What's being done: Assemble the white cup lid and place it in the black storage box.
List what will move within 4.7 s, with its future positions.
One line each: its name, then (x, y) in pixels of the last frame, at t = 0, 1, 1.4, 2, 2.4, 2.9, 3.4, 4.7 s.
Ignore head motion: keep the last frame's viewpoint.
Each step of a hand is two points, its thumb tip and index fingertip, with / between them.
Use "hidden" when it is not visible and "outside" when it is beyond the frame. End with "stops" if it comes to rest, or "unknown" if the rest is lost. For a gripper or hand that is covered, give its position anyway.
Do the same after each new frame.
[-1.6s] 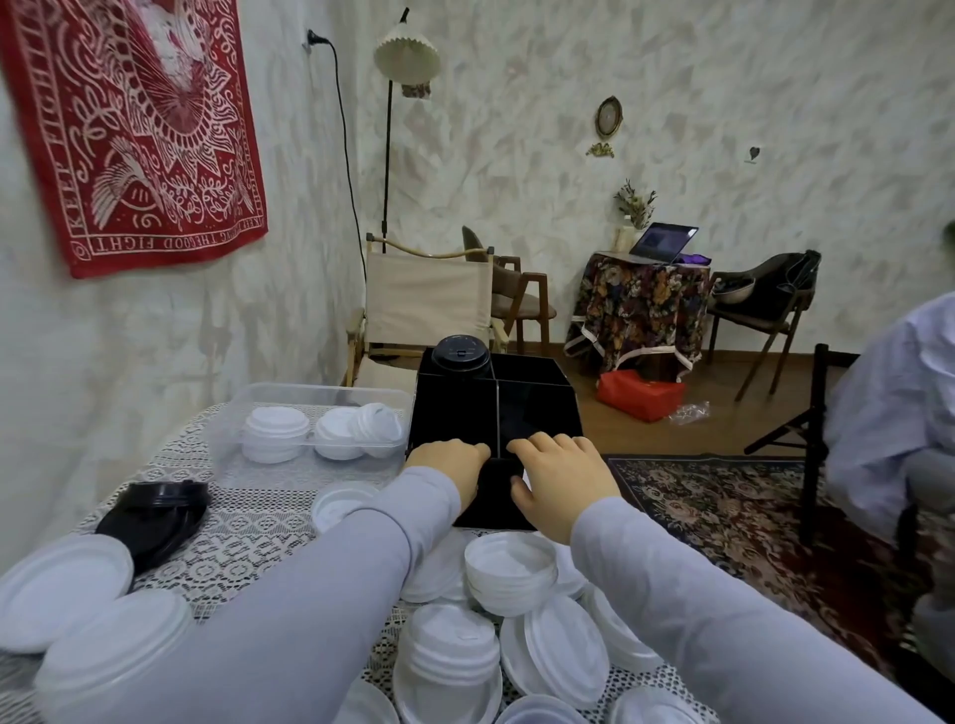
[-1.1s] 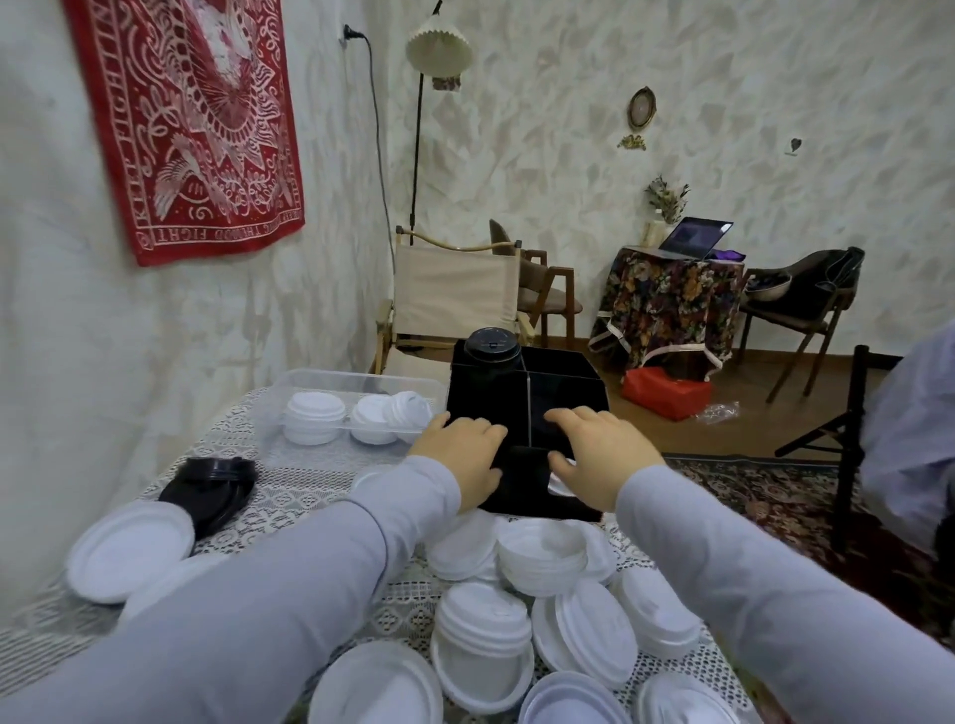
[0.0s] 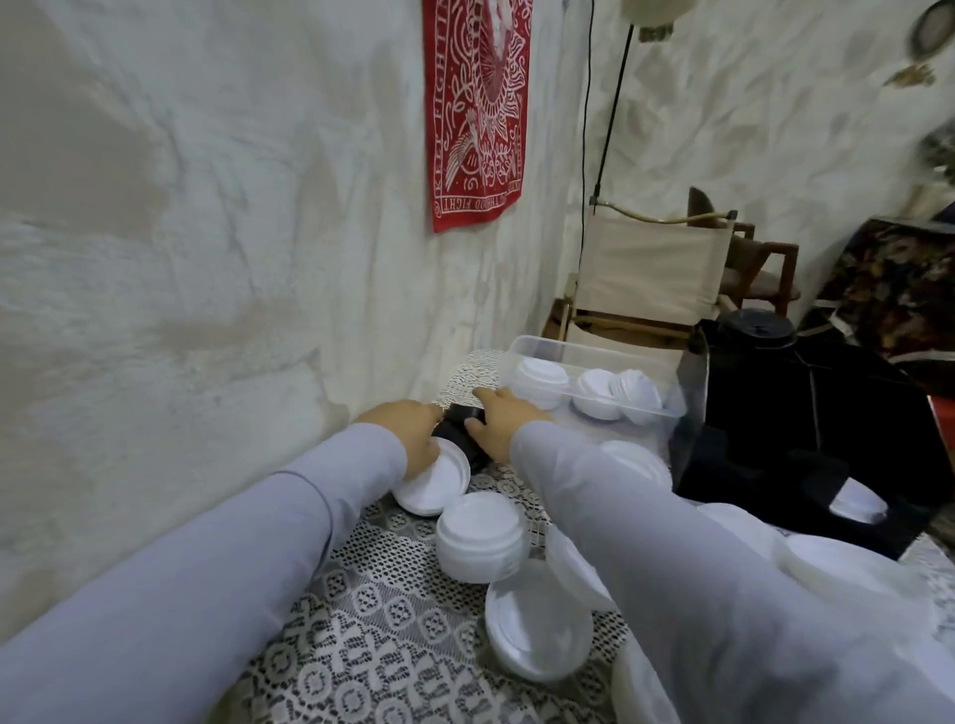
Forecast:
stack of black cup lids: (461, 421) (481, 403) (470, 406) (435, 419) (443, 423) (506, 434) (518, 432) (496, 429)
black cup lid: hidden (477, 456) (477, 456) (471, 446) (513, 433) (538, 410) (526, 427) hidden
left hand: (431, 434)/(434, 415) (467, 429)/(459, 379) (486, 432)/(458, 358) (445, 445)/(424, 374) (456, 450)/(435, 376) (517, 462)/(505, 374) (522, 466)/(516, 376) (504, 467)/(498, 373)
right hand: (467, 418)/(478, 394) (485, 437)/(494, 368) (496, 431)/(485, 389) (444, 481)/(444, 417) (502, 473)/(514, 391) (510, 435)/(553, 396) (512, 422)/(515, 434) (510, 416)/(516, 420)

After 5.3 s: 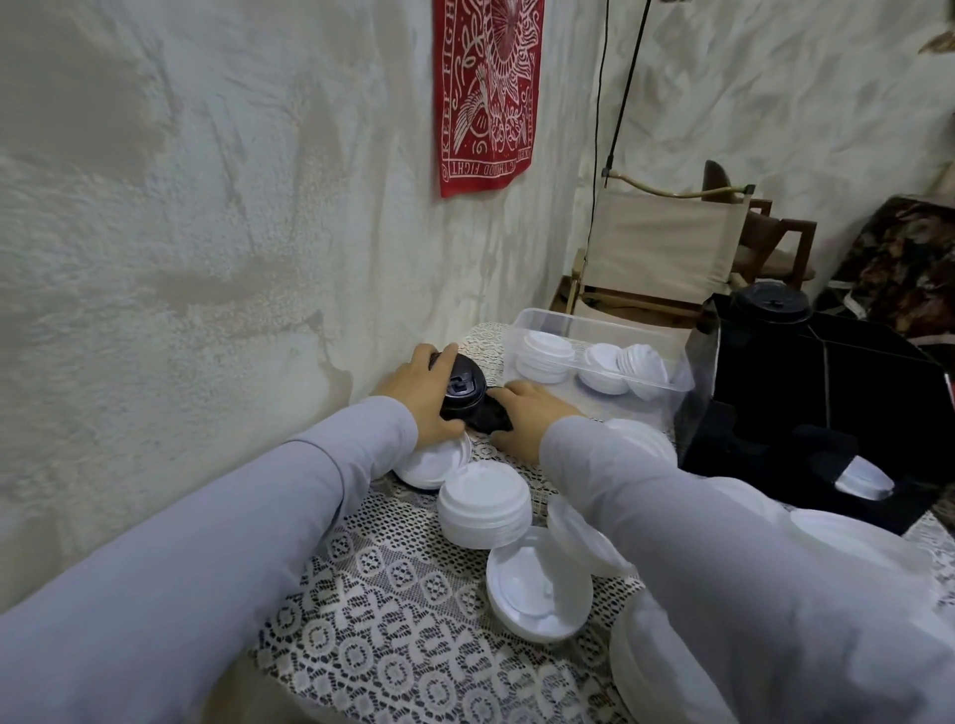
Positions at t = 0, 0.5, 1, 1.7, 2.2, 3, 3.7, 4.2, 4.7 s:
stack of black cup lids: (457, 384) (456, 379) (476, 388) (477, 400) (510, 411) (522, 407) (460, 347) (448, 342) (462, 356)
black cup lid: (489, 415) (522, 387) (531, 455) (525, 454) (536, 385) (528, 398) hidden hidden hidden
black cup lid: (418, 487) (418, 487) (418, 487) (418, 487) (418, 487) (418, 487) (418, 487) (415, 470) (509, 425)
white cup lid: (431, 460) (431, 460) (431, 460) (431, 460) (431, 460) (431, 460) (431, 460) (420, 443) (534, 437)
left hand: (463, 421)/(454, 340) (461, 413)/(451, 330) (480, 423)/(472, 335) (486, 435)/(475, 346) (518, 444)/(505, 340) (521, 443)/(515, 337) (461, 388)/(446, 291) (448, 383)/(434, 286) (464, 396)/(449, 298)
right hand: (492, 434)/(488, 392) (537, 386)/(522, 385) (547, 436)/(543, 432) (510, 479)/(514, 420) (517, 415)/(527, 349) (502, 435)/(510, 367) (442, 457)/(446, 459) (428, 467)/(435, 440) (546, 421)/(538, 422)

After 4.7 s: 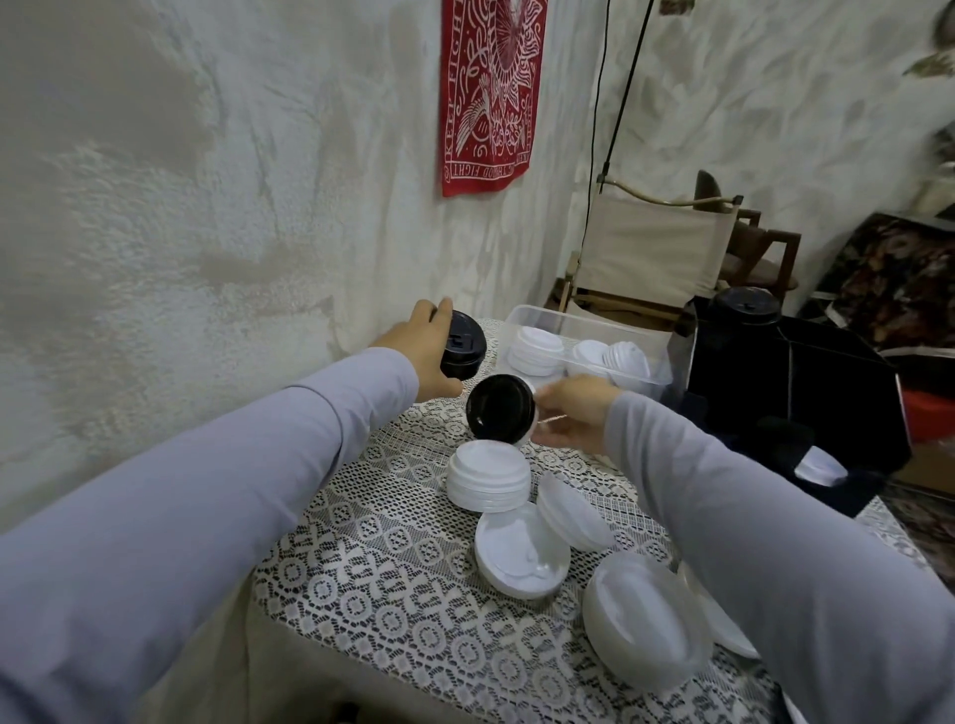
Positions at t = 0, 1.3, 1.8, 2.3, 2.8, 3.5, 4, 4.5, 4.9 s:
stack of black cup lids: (458, 345) (479, 395) (485, 401) (493, 403) (503, 407) (505, 391) (534, 396) (559, 404) (600, 409)
black cup lid: (500, 409) (540, 406) (514, 381) (512, 385) (512, 394) (509, 378) hidden hidden hidden
white cup lid: (522, 417) (546, 441) (546, 441) (546, 441) (546, 441) (546, 441) hidden hidden hidden
left hand: (459, 381)/(448, 291) (476, 430)/(472, 340) (486, 432)/(486, 343) (494, 436)/(491, 327) (506, 437)/(500, 329) (502, 432)/(506, 345) (525, 434)/(530, 340) (546, 439)/(561, 341) (591, 449)/(595, 337)
right hand: (534, 407)/(526, 407) (526, 417)/(549, 383) (508, 414)/(503, 358) (504, 422)/(492, 367) (525, 413)/(487, 370) (521, 382)/(507, 350) (536, 376)/(526, 383) (560, 385)/(556, 379) (587, 447)/(588, 360)

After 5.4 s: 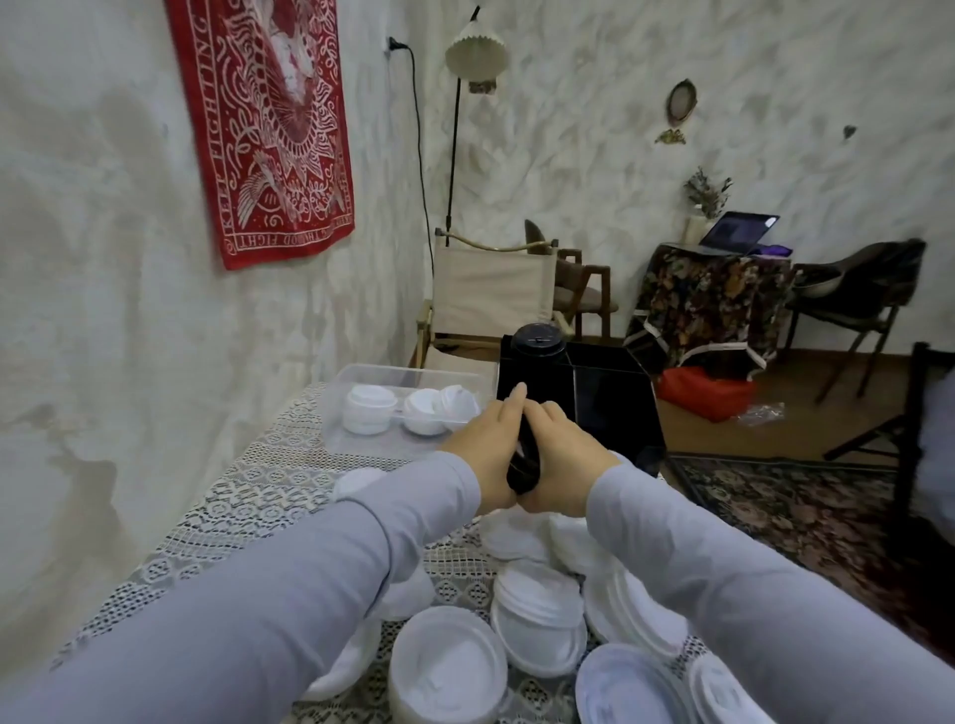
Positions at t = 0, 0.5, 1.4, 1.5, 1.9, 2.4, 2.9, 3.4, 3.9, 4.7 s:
stack of black cup lids: (524, 452) (629, 428) (661, 367) (665, 351) (646, 329) (627, 337) (622, 350) (618, 360) stops
left hand: (527, 479)/(526, 383) (556, 451)/(557, 417) (569, 451)/(558, 438) (570, 455)/(559, 441) (562, 471)/(559, 464) (553, 485)/(559, 483) (554, 493)/(557, 489) (559, 493)/(560, 486) (555, 485)/(557, 482) (554, 483)/(559, 476)
right hand: (516, 494)/(505, 403) (626, 467)/(621, 380) (659, 407)/(662, 323) (660, 392)/(667, 308) (639, 368)/(643, 287) (615, 380)/(633, 318) (617, 384)/(634, 339) (598, 380)/(638, 334) (612, 374)/(637, 350) (622, 358)/(630, 373)

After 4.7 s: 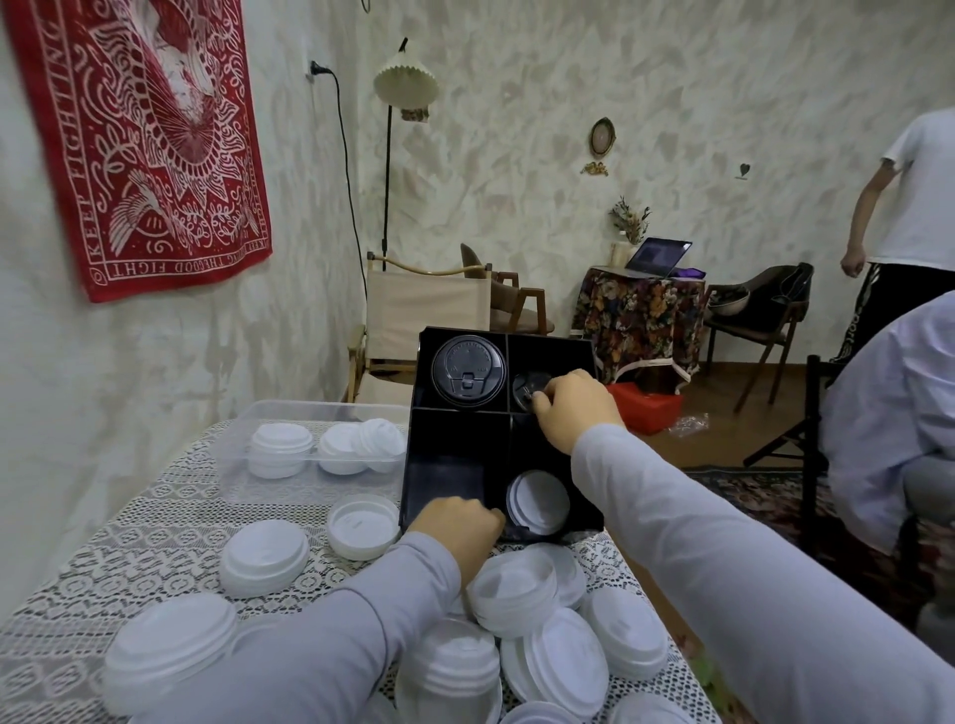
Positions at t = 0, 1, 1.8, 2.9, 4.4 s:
stack of white cup lids: (380, 445) (380, 445) hidden (339, 476) (368, 487)
left hand: (472, 522)/(480, 513) (485, 476)/(486, 461) (299, 470)/(317, 446) (296, 452)/(280, 478) (239, 478)/(257, 476)
right hand: (537, 387)/(547, 401) (517, 483)/(511, 469) (350, 454)/(345, 436) (325, 479)/(325, 446) (349, 544)/(358, 441)

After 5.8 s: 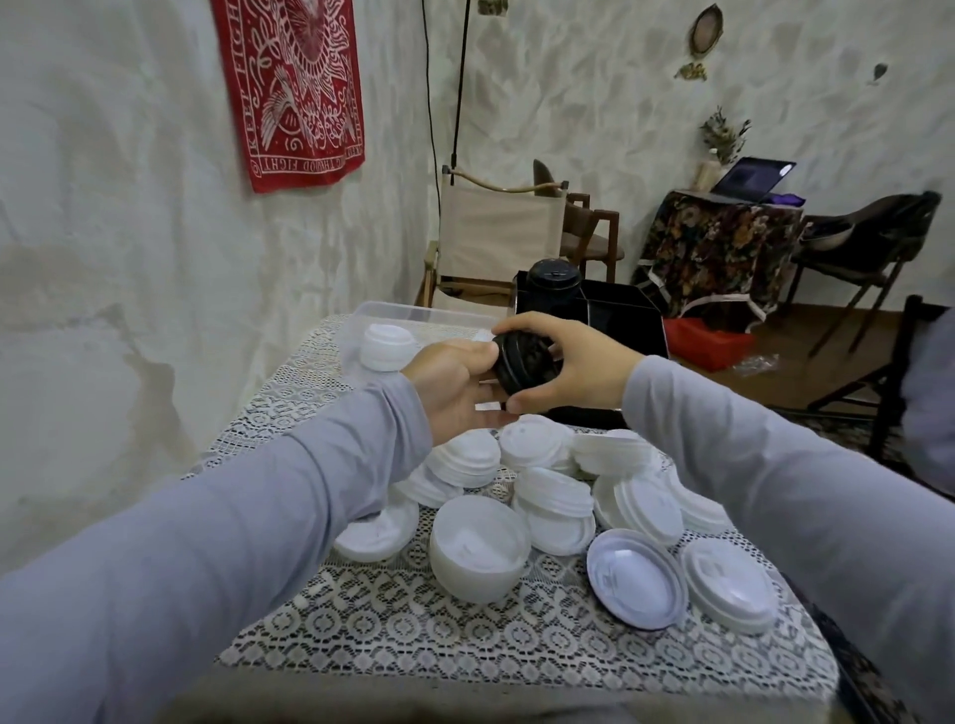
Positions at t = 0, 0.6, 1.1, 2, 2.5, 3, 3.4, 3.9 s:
stack of black cup lids: (525, 363) (550, 393) (558, 408) (572, 441) (588, 471) (568, 489) (559, 512) (572, 526)
white lid nested in black lid: (636, 578) (636, 578) (636, 578) (636, 578) (636, 578) (636, 578) (628, 577) (601, 448)
left hand: (498, 353)/(527, 359) (525, 380)/(547, 387) (533, 391)/(554, 390) (576, 451)/(567, 413) (587, 519)/(590, 401) (574, 534)/(571, 426) (573, 561)/(564, 439) (579, 569)/(604, 445)
right hand: (505, 404)/(488, 333) (533, 436)/(514, 357) (547, 453)/(521, 371) (598, 489)/(563, 381) (572, 521)/(574, 418) (598, 530)/(595, 458) (631, 644)/(632, 646) (604, 469)/(599, 470)

